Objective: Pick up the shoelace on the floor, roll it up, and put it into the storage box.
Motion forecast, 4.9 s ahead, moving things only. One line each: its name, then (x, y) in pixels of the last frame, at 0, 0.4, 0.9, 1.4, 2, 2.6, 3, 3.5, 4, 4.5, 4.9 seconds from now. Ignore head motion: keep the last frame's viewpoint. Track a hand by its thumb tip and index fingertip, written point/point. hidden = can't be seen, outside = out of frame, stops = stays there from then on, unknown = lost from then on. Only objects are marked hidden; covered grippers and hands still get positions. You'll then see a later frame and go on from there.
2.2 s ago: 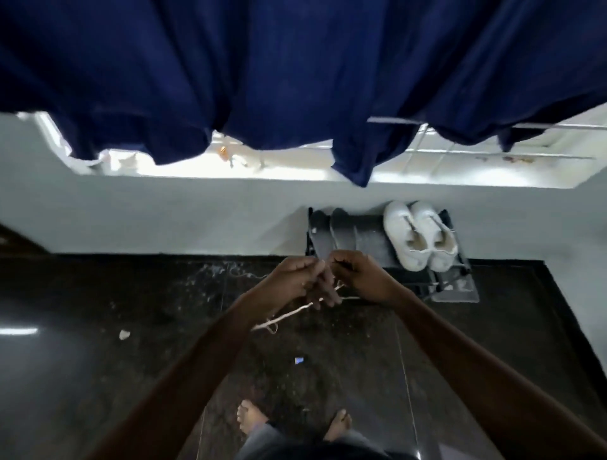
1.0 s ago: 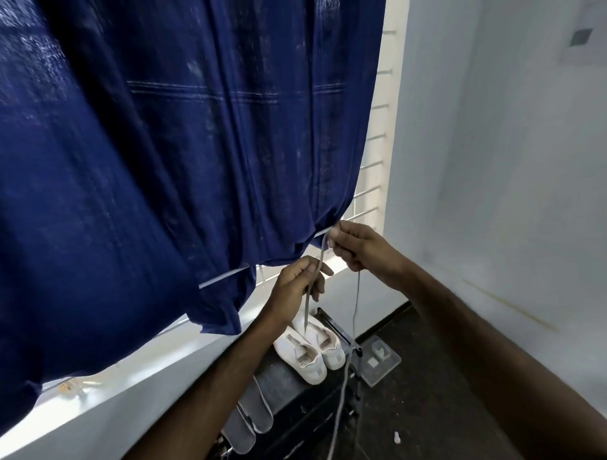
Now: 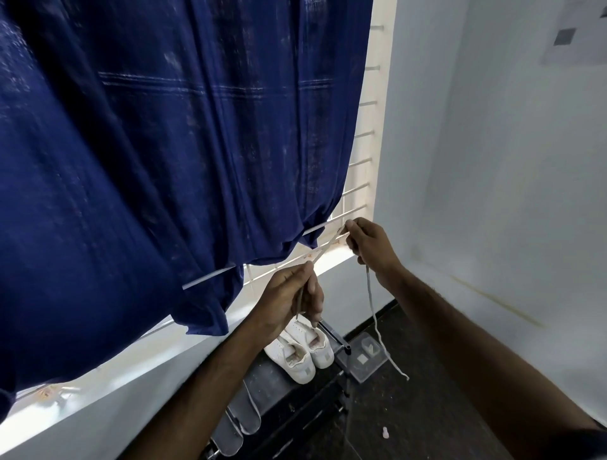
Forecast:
white shoelace: (368, 275) (308, 298) (346, 316) (340, 304) (350, 295) (297, 280) (319, 267) (290, 288) (305, 270) (310, 262) (291, 253)
left hand: (312, 264)/(312, 290) (288, 242)/(306, 244) (298, 272)/(311, 271) (301, 253)/(314, 265) (311, 276)/(325, 288) (290, 247)/(309, 243) (316, 277)/(333, 296) (282, 253)/(298, 248) (300, 246)/(320, 255) (305, 269)/(317, 293) (291, 246)/(310, 238)
right hand: (350, 220)/(342, 236) (319, 310)/(310, 320) (314, 266)/(315, 280) (312, 253)/(310, 266) (318, 251)/(318, 268) (300, 296)/(297, 316) (324, 244)/(324, 263) (302, 297)/(297, 316) (315, 257)/(312, 269) (317, 243)/(316, 260) (296, 284)/(290, 300)

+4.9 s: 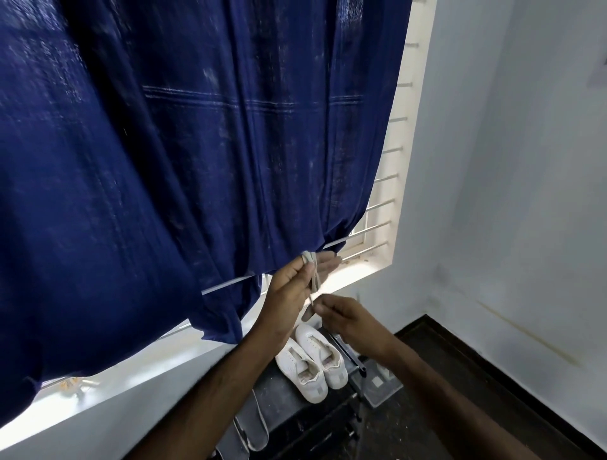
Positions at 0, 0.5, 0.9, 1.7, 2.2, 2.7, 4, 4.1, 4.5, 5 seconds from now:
white shoelace: (312, 270) (321, 292) (299, 279) (301, 318) (348, 339) (427, 317) (407, 325) (402, 336) (385, 366) (365, 381)
left hand: (313, 264)/(333, 257) (321, 282)/(337, 307) (296, 268)/(317, 273) (307, 319)/(318, 309) (358, 343)/(371, 338) (426, 317)/(439, 316) (406, 323)/(406, 320) (399, 335)/(398, 332) (384, 362)/(384, 363) (361, 379)/(361, 375)
right hand: (315, 303)/(308, 318) (332, 259)/(334, 275) (314, 302)/(307, 316) (305, 328)/(313, 325) (349, 359)/(346, 359) (433, 327)/(435, 329) (409, 322)/(411, 324) (405, 333)/(407, 334) (384, 362)/(387, 364) (366, 380)/(368, 381)

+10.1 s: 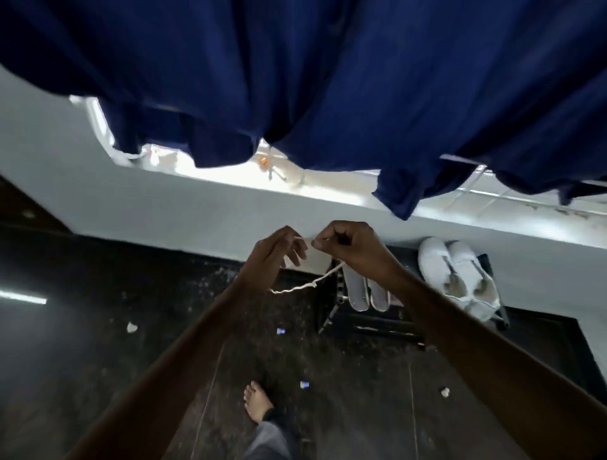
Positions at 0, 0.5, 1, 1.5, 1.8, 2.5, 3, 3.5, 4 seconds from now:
white shoelace: (313, 282) outside outside outside outside outside outside outside outside
left hand: (291, 235)/(302, 248) outside outside outside outside outside outside outside outside
right hand: (315, 243)/(316, 246) outside outside outside outside outside outside outside outside

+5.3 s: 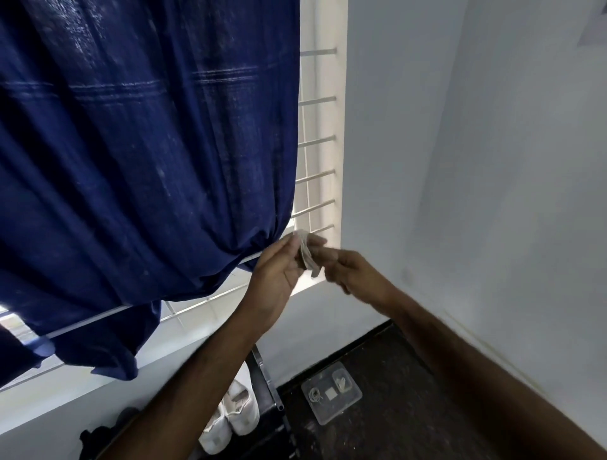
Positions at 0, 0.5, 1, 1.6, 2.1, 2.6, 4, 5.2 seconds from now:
white shoelace: (305, 250) (311, 279) (303, 264) (317, 276) (335, 279) (326, 283) (337, 344) (322, 383)
left hand: (298, 237)/(324, 242) (314, 265)/(331, 281) (299, 255)/(316, 247) (308, 268)/(324, 260) (325, 275)/(343, 269) (328, 290)/(340, 281) (336, 342)/(334, 343) (318, 391)/(318, 385)
right hand: (318, 254)/(318, 276) (326, 251)/(324, 261) (311, 288)/(308, 300) (326, 276)/(331, 269) (337, 289)/(342, 286) (333, 291)/(330, 291) (337, 345)/(338, 348) (324, 390)/(328, 387)

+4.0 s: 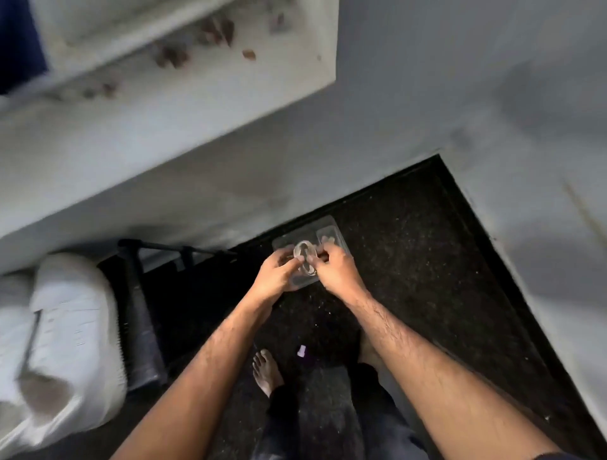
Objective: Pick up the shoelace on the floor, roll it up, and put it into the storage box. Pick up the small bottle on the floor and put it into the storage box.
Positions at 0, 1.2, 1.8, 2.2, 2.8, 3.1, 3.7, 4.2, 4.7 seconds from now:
white shoelace: (305, 257) (301, 246) (301, 248) (301, 248) (301, 248) (301, 248) (301, 248) hidden hidden
small pink bottle: (302, 351) (302, 351) (302, 351) (302, 351) (312, 357) (321, 382) outside outside outside
left hand: (303, 255)/(302, 251) (291, 258)/(294, 249) (284, 343)/(290, 319) (287, 358)/(292, 333) (288, 368)/(291, 341) (285, 413)/(285, 374) outside outside outside
right hand: (307, 255)/(311, 256) (303, 254)/(309, 248) (318, 344)/(321, 330) (305, 357)/(312, 347) (309, 365)/(310, 355) (320, 388)/(317, 383) outside outside outside

